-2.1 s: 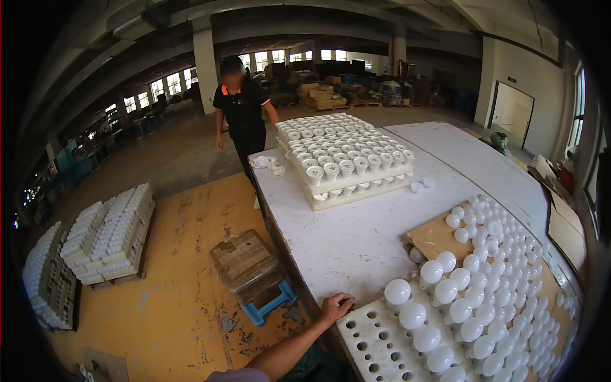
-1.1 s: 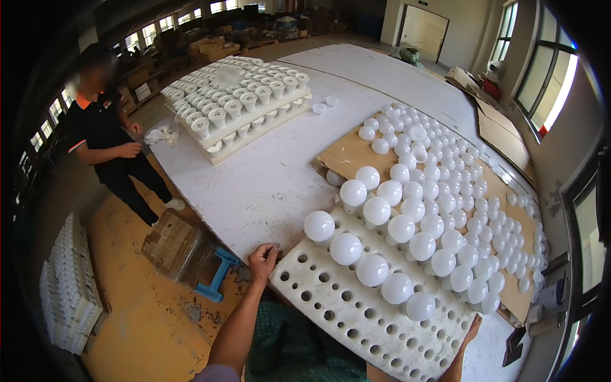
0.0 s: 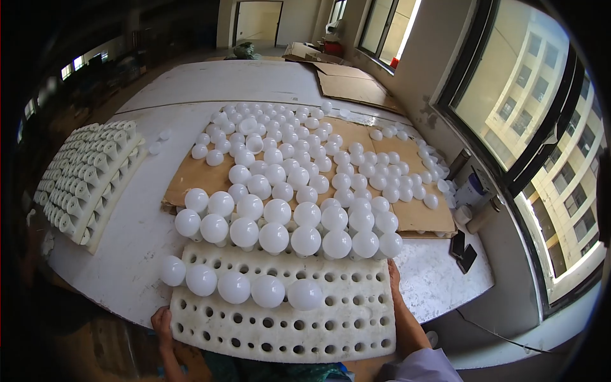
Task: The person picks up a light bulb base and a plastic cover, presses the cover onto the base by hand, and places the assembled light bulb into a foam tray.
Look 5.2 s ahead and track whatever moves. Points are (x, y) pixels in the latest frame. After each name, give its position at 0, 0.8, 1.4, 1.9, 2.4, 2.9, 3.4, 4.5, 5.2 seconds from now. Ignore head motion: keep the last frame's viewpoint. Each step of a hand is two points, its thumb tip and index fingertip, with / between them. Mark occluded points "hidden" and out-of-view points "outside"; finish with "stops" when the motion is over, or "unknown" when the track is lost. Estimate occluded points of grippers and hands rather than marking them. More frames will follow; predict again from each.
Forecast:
white perforated foam tray: (284, 283) (253, 284) (257, 283) (257, 283) (257, 283) (257, 283) (260, 286) (221, 295) (238, 289)
brown cardboard sheet: (310, 169) (310, 169) (326, 171) (330, 173) (320, 168) stops
black smartphone: (467, 259) (467, 259) (467, 259) (467, 259) (467, 259) (472, 254) (478, 273) stops
white plastic dome cover: hidden hidden hidden hidden hidden hidden hidden (382, 256) (378, 273)
left hand: (168, 311)/(174, 310) (135, 308)/(142, 303) (135, 304)/(142, 298) (137, 302)/(145, 295) unknown
right hand: (383, 262)/(378, 260) (373, 241)/(371, 239) (389, 230)/(388, 234) (396, 229)/(394, 229) (439, 257)/(452, 255) (464, 262)/(473, 263) (462, 256)/(468, 251) (387, 246)/(386, 241) (353, 271)/(355, 265)

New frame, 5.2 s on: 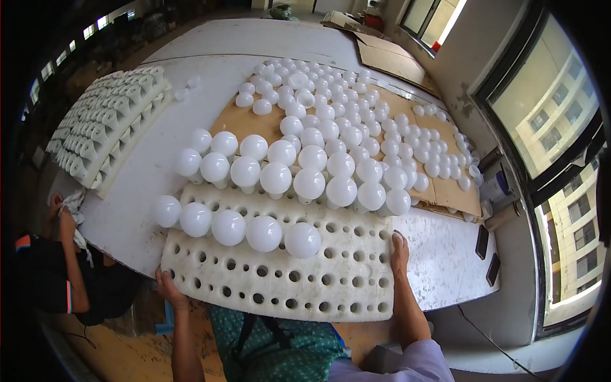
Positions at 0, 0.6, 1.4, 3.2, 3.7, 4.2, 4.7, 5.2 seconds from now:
white perforated foam tray: (282, 239) (286, 247) (247, 249) stops
white plastic dome cover: (421, 239) (421, 256) (375, 277) hidden (410, 247) (426, 242) (398, 233) (394, 236)
right hand: (395, 235)/(395, 231) (441, 247)/(417, 238) (387, 279)/(377, 250) (402, 246)/(402, 233) (420, 248)/(412, 236) (427, 242)/(435, 228) (396, 232)/(408, 219) (381, 235)/(396, 220)

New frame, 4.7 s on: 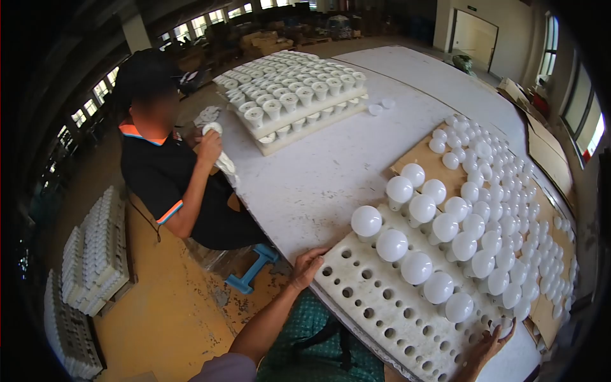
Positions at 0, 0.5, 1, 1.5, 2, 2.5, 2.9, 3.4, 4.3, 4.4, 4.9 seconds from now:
white plastic dome cover: (502, 327) (500, 327) (501, 328) (500, 324) (499, 325) (493, 345) (447, 356) (433, 354) (394, 366) (394, 368) (394, 374)
white LED bulb base: (212, 131) (212, 131) (212, 131) (212, 131) (312, 169) (332, 281) (425, 351) (403, 347) (375, 356) stops
left hand: (322, 258)/(327, 250) (323, 258)/(328, 251) (305, 248)/(308, 238) (268, 190)/(276, 167) (310, 180)/(306, 163) (337, 300)/(348, 281) (406, 376)/(416, 360) (395, 373)/(405, 358) (370, 379)/(377, 358) (371, 380)/(376, 360) (377, 381)/(370, 369)
right hand: (503, 325)/(514, 320) (493, 322)/(507, 315) (495, 323)/(508, 316) (493, 320)/(507, 313) (491, 321)/(505, 314) (486, 352)/(508, 327) (445, 372)/(458, 334) (425, 370)/(440, 331) (375, 377)/(390, 344) (372, 373)/(388, 346) (372, 375)/(385, 357)

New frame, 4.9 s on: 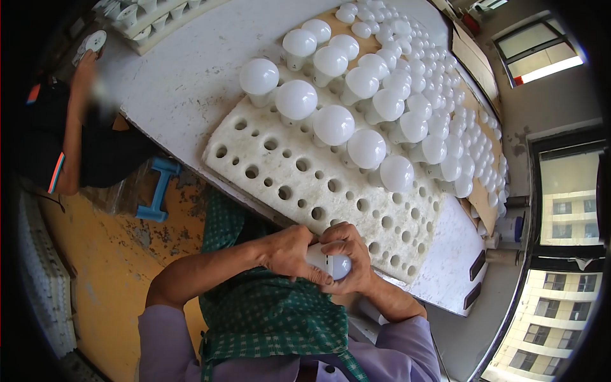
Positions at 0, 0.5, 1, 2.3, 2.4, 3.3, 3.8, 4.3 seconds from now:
white plastic dome cover: (341, 265) (368, 244) (415, 195) stops
white LED bulb base: (318, 258) (350, 246) (422, 203) hidden hidden hidden hidden hidden
white plastic dome cover: hidden hidden hidden hidden hidden (384, 240) (368, 251) (339, 263)
white LED bulb base: (95, 42) (95, 42) (95, 42) (167, 33) (169, 35) (363, 270) (357, 268) (325, 271)
left hand: (327, 283)/(311, 266) (338, 244)/(344, 246) (295, 236)/(307, 222) (171, 44)/(159, 46) (173, 45)/(161, 46) (345, 287)/(355, 251) (338, 283)/(342, 249) (322, 289)/(317, 256)
right hand: (317, 275)/(326, 248) (348, 263)/(380, 220) (421, 205)/(446, 180) (474, 224)/(469, 219) (479, 223)/(476, 217) (387, 271)/(387, 210) (358, 283)/(372, 223) (327, 283)/(326, 238)

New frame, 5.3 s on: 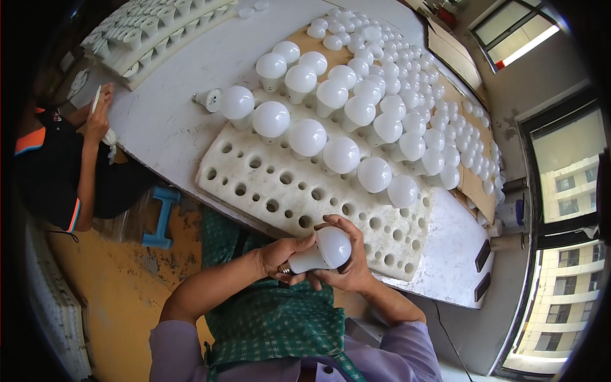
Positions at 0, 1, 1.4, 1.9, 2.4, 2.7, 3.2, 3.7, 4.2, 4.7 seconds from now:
white plastic dome cover: (334, 246) (333, 275) (430, 251) (424, 206) stops
white LED bulb base: (305, 260) (306, 273) (405, 243) hidden hidden hidden hidden hidden hidden hidden
white plastic dome cover: hidden hidden hidden hidden hidden hidden hidden (475, 176) (421, 248) (363, 252)
white LED bulb base: (209, 99) (209, 99) (209, 99) (209, 99) (209, 99) (209, 99) (190, 40) (152, 97) (280, 228) (318, 261)
left hand: (313, 235)/(325, 269) (323, 272)/(310, 277) (312, 252)/(321, 253) (279, 230)/(286, 223) (191, 135)/(192, 129) (186, 86)/(170, 87) (195, 76)/(184, 79) (173, 140)/(172, 125) (291, 256)/(296, 224) (317, 284)/(323, 258)
right hand: (315, 272)/(338, 220) (310, 282)/(315, 260) (408, 254)/(440, 234) (456, 191)/(467, 181) (449, 160)/(455, 147) (454, 159)/(462, 150) (456, 151)/(467, 146) (472, 167)/(482, 168) (415, 266)/(436, 220) (351, 276)/(356, 223)

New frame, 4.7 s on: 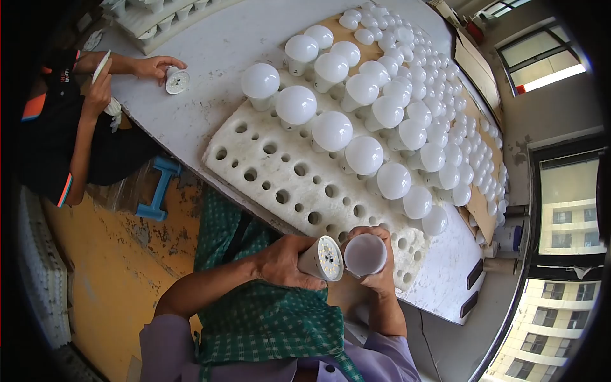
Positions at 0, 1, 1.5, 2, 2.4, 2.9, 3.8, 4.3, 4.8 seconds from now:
white plastic dome cover: (365, 255) (327, 273) (325, 279) (337, 248) (387, 264) (451, 235) stops
white LED bulb base: (322, 260) (306, 269) (303, 270) (309, 261) (360, 268) hidden hidden hidden hidden
white plastic dome cover: hidden hidden hidden hidden hidden hidden hidden (490, 251) (382, 242)
white LED bulb base: (177, 81) (177, 81) (177, 81) (177, 81) (177, 81) (177, 81) (177, 81) (236, 46) (277, 221)
left hand: (323, 288)/(332, 260) (307, 293)/(309, 264) (314, 290)/(302, 276) (314, 229)/(332, 264) (326, 246)/(337, 265) (289, 237)/(292, 232) (208, 84)/(218, 55) (225, 74)/(212, 63) (278, 258)/(290, 219)
right hand: (359, 284)/(370, 228) (310, 291)/(313, 248) (305, 281)/(311, 266) (319, 278)/(341, 225) (363, 281)/(404, 242) (440, 240)/(465, 224) (459, 184)/(469, 171) (491, 258)/(495, 242) (375, 269)/(387, 217)

